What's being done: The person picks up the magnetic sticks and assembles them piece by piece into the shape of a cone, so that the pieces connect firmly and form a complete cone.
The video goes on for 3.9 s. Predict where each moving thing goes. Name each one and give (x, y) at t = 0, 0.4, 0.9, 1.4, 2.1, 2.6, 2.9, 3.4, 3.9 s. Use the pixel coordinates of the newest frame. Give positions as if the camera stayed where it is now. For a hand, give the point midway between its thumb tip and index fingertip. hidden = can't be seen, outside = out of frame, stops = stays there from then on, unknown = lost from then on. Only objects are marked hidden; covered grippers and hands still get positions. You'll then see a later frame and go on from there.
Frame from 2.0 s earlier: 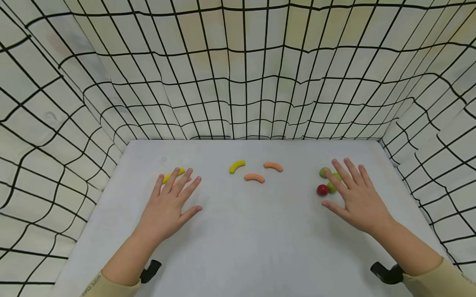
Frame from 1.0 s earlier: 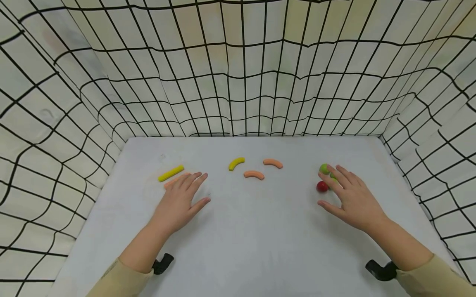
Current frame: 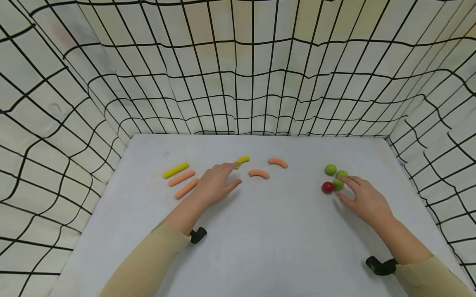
curved pink magnetic stick: (259, 173) (259, 173) (259, 173) (262, 173) (264, 175) (264, 176) (260, 178) (255, 180) (251, 183)
green magnetic ball: (338, 184) (338, 184) (338, 184) (338, 184) (342, 184) (341, 181) (336, 179) (318, 179) (297, 183)
left hand: (231, 172) (243, 171) (253, 172) (254, 172) (256, 175) (256, 176) (252, 178) (246, 180) (243, 183)
right hand: (328, 187) (328, 187) (326, 186) (326, 186) (331, 186) (330, 183) (324, 182) (305, 181) (286, 183)

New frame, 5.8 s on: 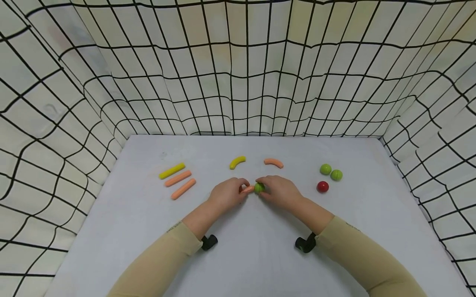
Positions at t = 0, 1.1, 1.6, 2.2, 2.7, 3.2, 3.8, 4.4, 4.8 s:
curved pink magnetic stick: (247, 190) (246, 199) stops
curved pink magnetic stick: (274, 162) (274, 162) (274, 162) (274, 162) (274, 162) (273, 161) (273, 165) (271, 176) (270, 180)
right hand: (249, 188) (248, 188) (248, 188) (258, 178) (266, 163) (264, 160) (263, 165) (261, 176) (259, 180)

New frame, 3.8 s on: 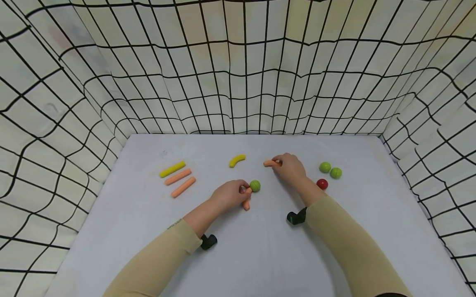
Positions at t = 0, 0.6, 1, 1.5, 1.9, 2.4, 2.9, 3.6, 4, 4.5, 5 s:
curved pink magnetic stick: (246, 199) (246, 199) (246, 200) (246, 199) (246, 199) (246, 200) (245, 202) (244, 207) (244, 210) (248, 214) (247, 213)
curved pink magnetic stick: (272, 163) (271, 174) (269, 178) (266, 178) (267, 179) (267, 180) (265, 180) (257, 180) (254, 180) stops
green magnetic ball: (255, 186) (255, 186) (255, 186) (255, 186) (255, 186) (255, 186) (254, 188) (248, 191) (246, 192) (247, 196) (246, 196)
left hand: (241, 191) (241, 190) (241, 190) (241, 191) (241, 191) (241, 191) (239, 193) (234, 199) (234, 201) (234, 206) (231, 197)
right hand: (262, 163) (261, 174) (258, 178) (257, 179) (260, 181) (261, 181) (258, 181) (250, 180) (247, 180) (244, 180) (249, 177)

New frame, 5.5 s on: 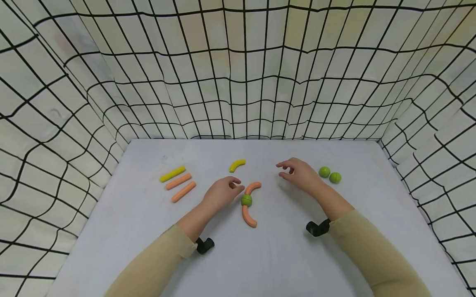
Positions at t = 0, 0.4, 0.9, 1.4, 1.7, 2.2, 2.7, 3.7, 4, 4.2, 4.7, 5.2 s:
green magnetic ball: (335, 177) (335, 177) (335, 177) (335, 177) (335, 177) (335, 177) (335, 173) (294, 173) (280, 179) (274, 182) (267, 184) (266, 183)
left hand: (234, 185) (240, 182) (245, 184) stops
right hand: (269, 171) (295, 167) (324, 171) (326, 175) (325, 177) (325, 177) (325, 173) (285, 173) (271, 180) (265, 184) (258, 185) (257, 185)

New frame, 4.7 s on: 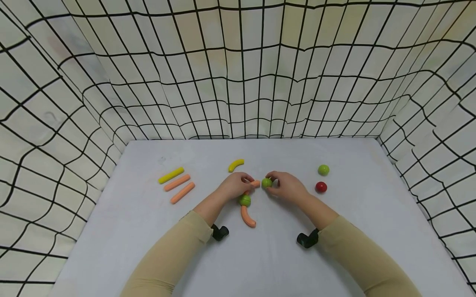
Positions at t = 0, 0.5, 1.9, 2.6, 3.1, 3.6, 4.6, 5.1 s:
curved pink magnetic stick: (246, 218) (246, 218) (248, 220) (251, 226) (254, 229) stops
curved pink magnetic stick: (253, 184) (253, 184) (250, 188) (243, 194) (240, 198) stops
green magnetic ball: (245, 200) (245, 200) (244, 203) (243, 210) (243, 214) stops
green magnetic ball: (266, 183) (265, 183) (262, 184) (254, 186) (250, 188) stops
left hand: (245, 184) (245, 185) (241, 185) (235, 190) stops
right hand: (257, 184) (256, 184) (256, 183) (248, 184) (244, 186) (244, 186) (240, 162) (232, 159)

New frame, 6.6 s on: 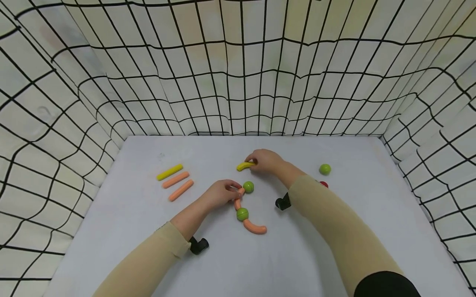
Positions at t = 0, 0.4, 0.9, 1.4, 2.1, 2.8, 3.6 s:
curved yellow magnetic stick: (246, 165) (255, 165) (264, 170) (265, 180) (264, 180) (262, 182) (259, 182)
right hand: (240, 165) (249, 166) (258, 171) (259, 182) (257, 181) (254, 182) (252, 181)

